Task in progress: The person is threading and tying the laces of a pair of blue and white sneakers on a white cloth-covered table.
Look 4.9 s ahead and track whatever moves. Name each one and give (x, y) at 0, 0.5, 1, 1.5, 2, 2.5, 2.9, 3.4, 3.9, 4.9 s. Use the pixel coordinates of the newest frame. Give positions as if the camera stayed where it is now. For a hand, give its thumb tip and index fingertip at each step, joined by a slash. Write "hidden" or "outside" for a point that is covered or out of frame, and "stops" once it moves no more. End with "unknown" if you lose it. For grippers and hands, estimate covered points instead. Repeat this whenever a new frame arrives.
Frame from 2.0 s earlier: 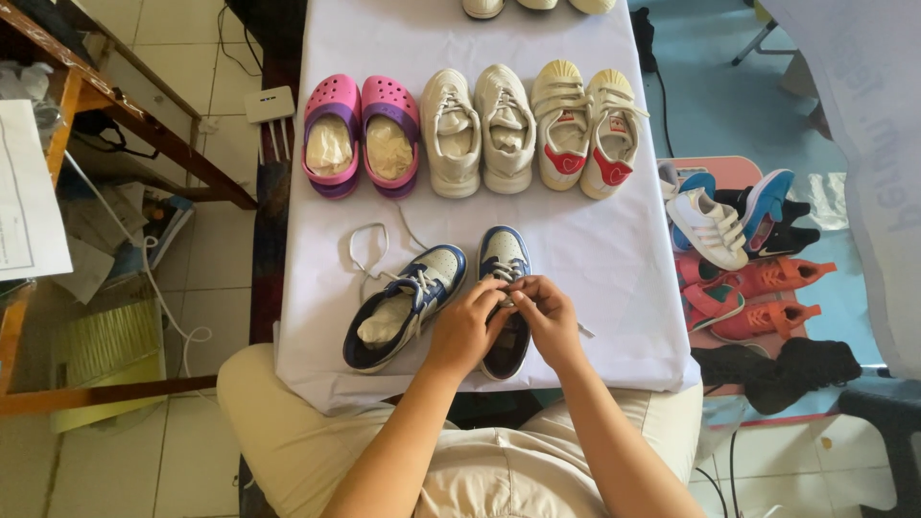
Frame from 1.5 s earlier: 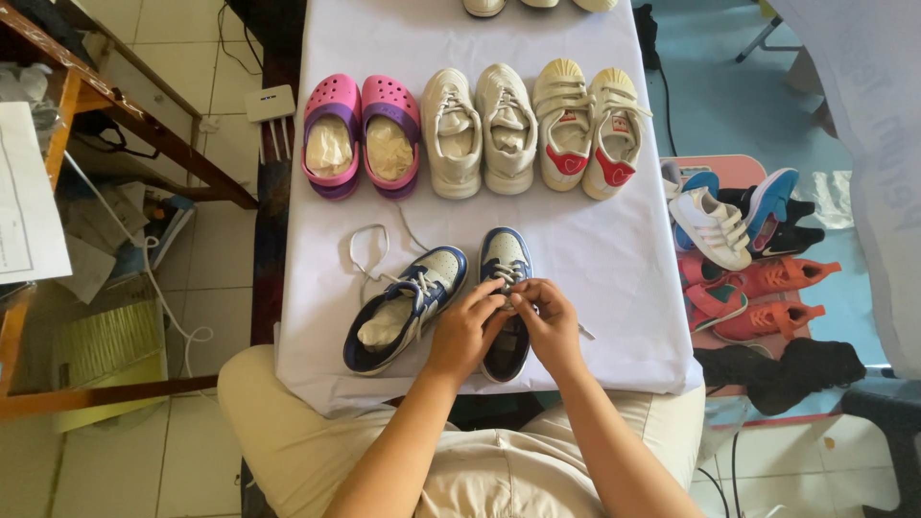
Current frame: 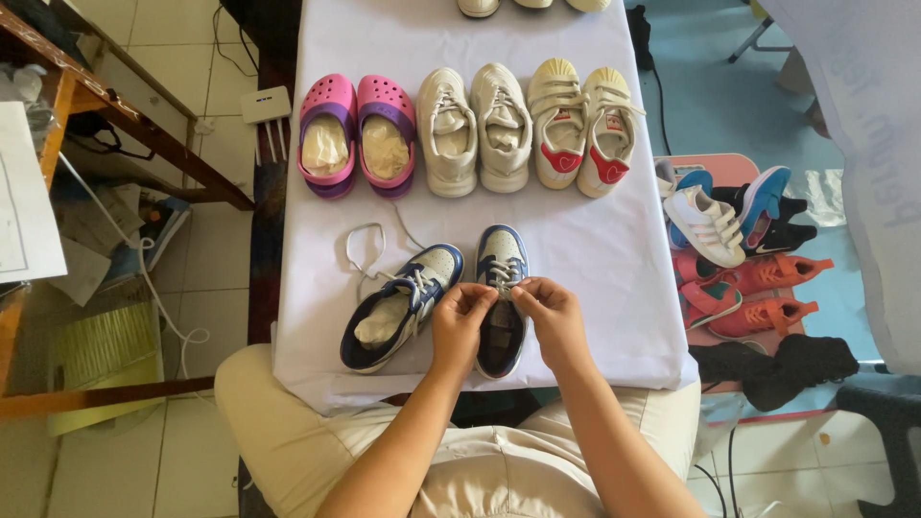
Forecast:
left hand: (500, 294)/(493, 296) (491, 292)/(482, 294) (469, 281)/(465, 285) (479, 289)/(481, 298) (494, 304)/(488, 303) (492, 299)/(494, 304) (496, 302)/(493, 305) (491, 298)/(490, 304) (487, 298)/(490, 308) (486, 306)/(487, 309)
right hand: (514, 293)/(515, 300) (520, 294)/(522, 301) (521, 297)/(522, 305) (534, 280)/(533, 285) (532, 280)/(533, 284) (532, 280)/(530, 282) (534, 287)/(530, 273) (529, 294)/(524, 287) (534, 279)/(532, 283) (537, 280)/(538, 275)

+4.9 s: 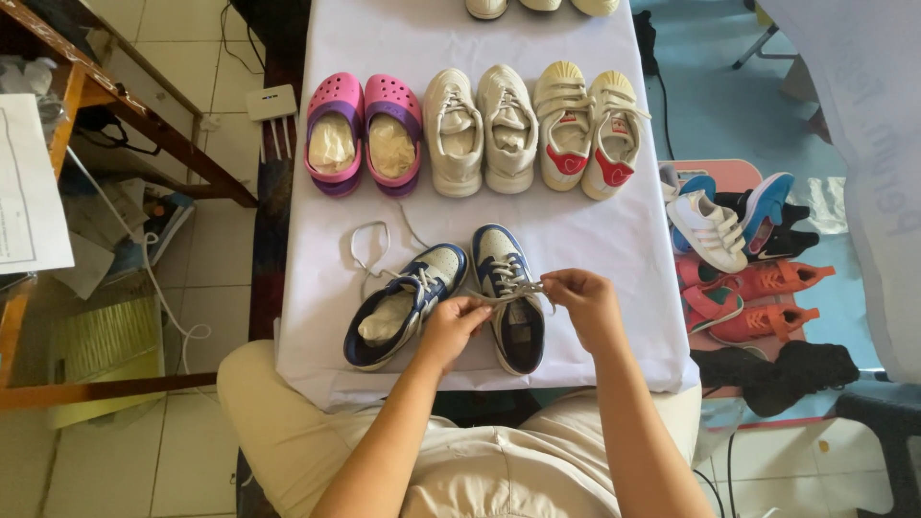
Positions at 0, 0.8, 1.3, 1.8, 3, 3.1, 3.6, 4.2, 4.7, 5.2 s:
left hand: (492, 310)/(493, 313) (489, 315)/(490, 321) (484, 312)/(489, 317) (486, 309)/(487, 320) (482, 305)/(488, 323) (478, 305)/(485, 319) (482, 316)/(484, 330) (480, 307)/(478, 304) (480, 314)/(485, 307) (477, 322)/(480, 303)
right hand: (544, 285)/(545, 280) (561, 275)/(557, 274) (556, 279)/(555, 268) (561, 273)/(556, 274) (559, 278)/(559, 277) (559, 276)/(559, 277) (565, 278)/(562, 278) (567, 277)/(566, 276) (562, 276)/(556, 275) (548, 312)/(550, 310)

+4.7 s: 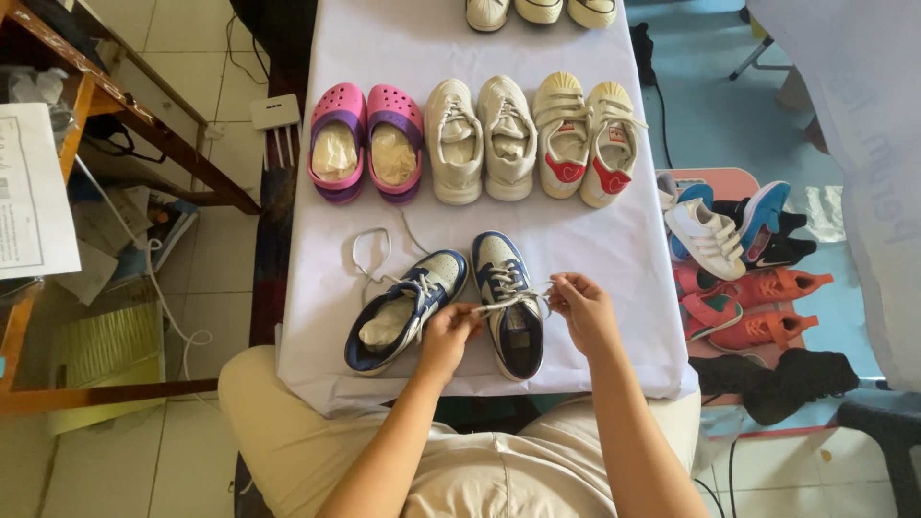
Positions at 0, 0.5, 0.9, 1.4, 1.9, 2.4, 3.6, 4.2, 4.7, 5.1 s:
blue and white sneaker: (508, 305) (506, 303) (506, 304) (505, 301) (507, 298) (508, 300) (512, 302) (571, 283) (597, 274) (604, 270)
blue and white sneaker: (406, 311) (406, 311) (406, 311) (406, 311) (406, 311) (406, 311) (414, 309) (458, 294) (468, 293) (468, 294)
left hand: (478, 316)/(482, 310) (475, 324)/(478, 306) (488, 323)/(478, 306) (522, 330)/(486, 293) (506, 332)/(482, 275) (513, 342)/(487, 284) (387, 312)/(394, 285) (445, 312)/(435, 283) (451, 308)/(445, 279) (450, 304)/(445, 276)
right hand: (559, 279)/(553, 278) (545, 315)/(547, 313) (522, 344)/(533, 295) (518, 335)/(529, 291) (520, 336)/(533, 290) (521, 333)/(533, 289) (528, 334)/(539, 292) (593, 307)/(601, 276) (612, 305)/(627, 271) (622, 301)/(641, 266)

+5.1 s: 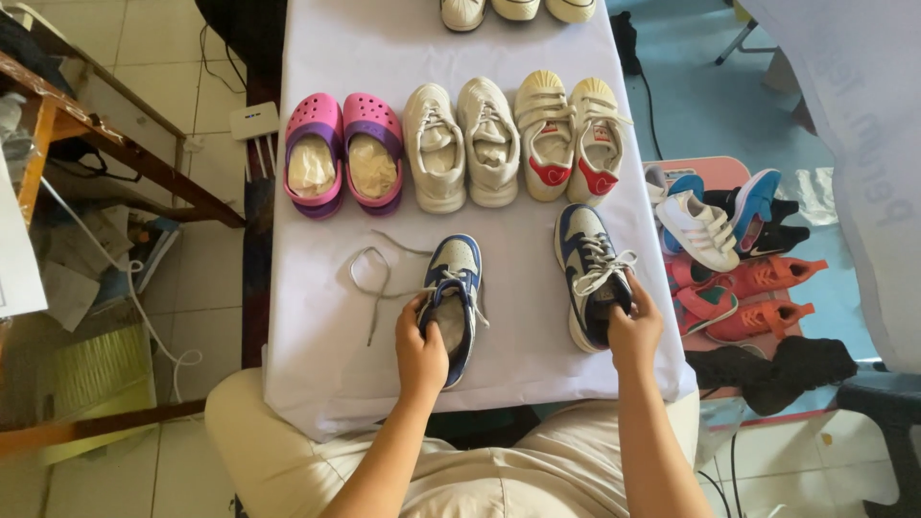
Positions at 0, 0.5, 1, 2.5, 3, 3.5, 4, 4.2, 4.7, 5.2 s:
blue and white sneaker: (452, 309) (446, 308) (447, 315) (464, 314) stops
left hand: (434, 321)/(428, 291) (429, 320)/(424, 292) (426, 325)/(420, 304) (462, 341)/(438, 302) (468, 349)/(430, 284) (457, 345)/(437, 294) (470, 342)/(444, 299) (459, 326)/(436, 294) (462, 320)/(442, 277) (462, 315)/(445, 276)
right hand: (613, 308)/(630, 272) (617, 306)/(626, 275) (486, 344)/(486, 338) (547, 335)/(521, 305) (482, 350)/(469, 319) (488, 351)/(487, 333) (496, 350)/(483, 333) (494, 353)/(488, 343) (483, 351)/(483, 341) (485, 345)/(484, 338)

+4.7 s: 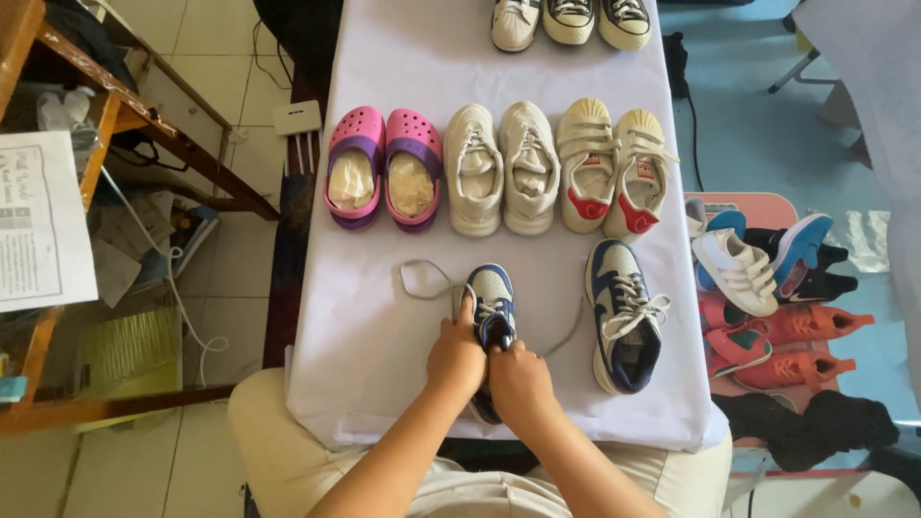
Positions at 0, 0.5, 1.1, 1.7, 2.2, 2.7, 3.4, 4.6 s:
left hand: (484, 339)/(467, 294) (484, 334)/(470, 293) (475, 334)/(448, 299) (489, 342)/(460, 315) (469, 353)/(459, 324) (475, 349)/(458, 320) (489, 360)/(455, 314) (467, 344)/(494, 338)
right hand: (502, 370)/(503, 360) (505, 364)/(504, 357) (511, 364)/(503, 358) (517, 371)/(505, 359) (498, 374)/(507, 366) (510, 381)/(502, 371) (523, 394)/(527, 402) (515, 354)/(521, 345)

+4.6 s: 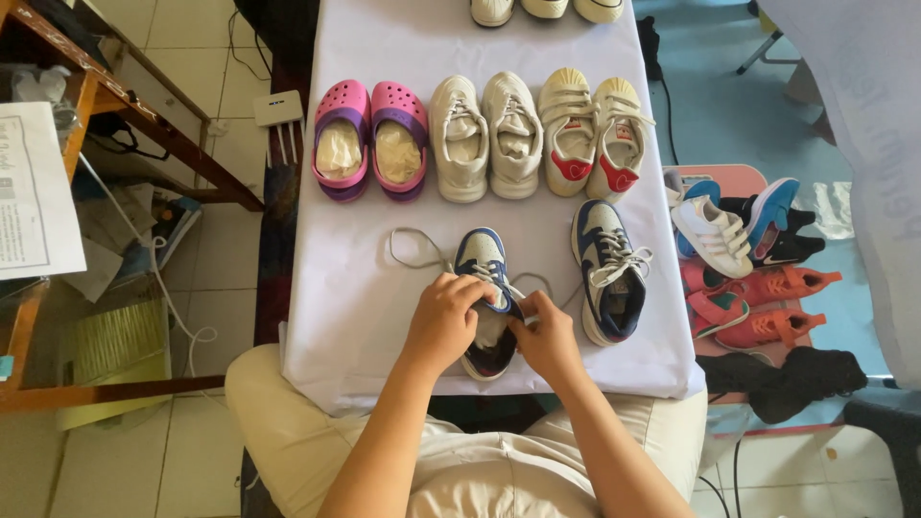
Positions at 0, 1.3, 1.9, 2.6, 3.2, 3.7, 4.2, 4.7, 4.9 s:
left hand: (468, 310)/(494, 302) (467, 330)/(456, 297) (468, 320)/(462, 302) (475, 325)/(484, 310) (495, 336)/(494, 318) (494, 333)/(493, 309) (495, 329)/(492, 307) (482, 313)/(479, 292) (473, 301)/(459, 269)
right hand: (513, 322)/(520, 314) (506, 329)/(478, 309) (502, 334)/(472, 313) (546, 326)/(552, 311) (538, 316)/(544, 314) (601, 289)/(630, 258) (673, 290)/(668, 270) (543, 289)/(538, 279) (566, 289)/(557, 284)

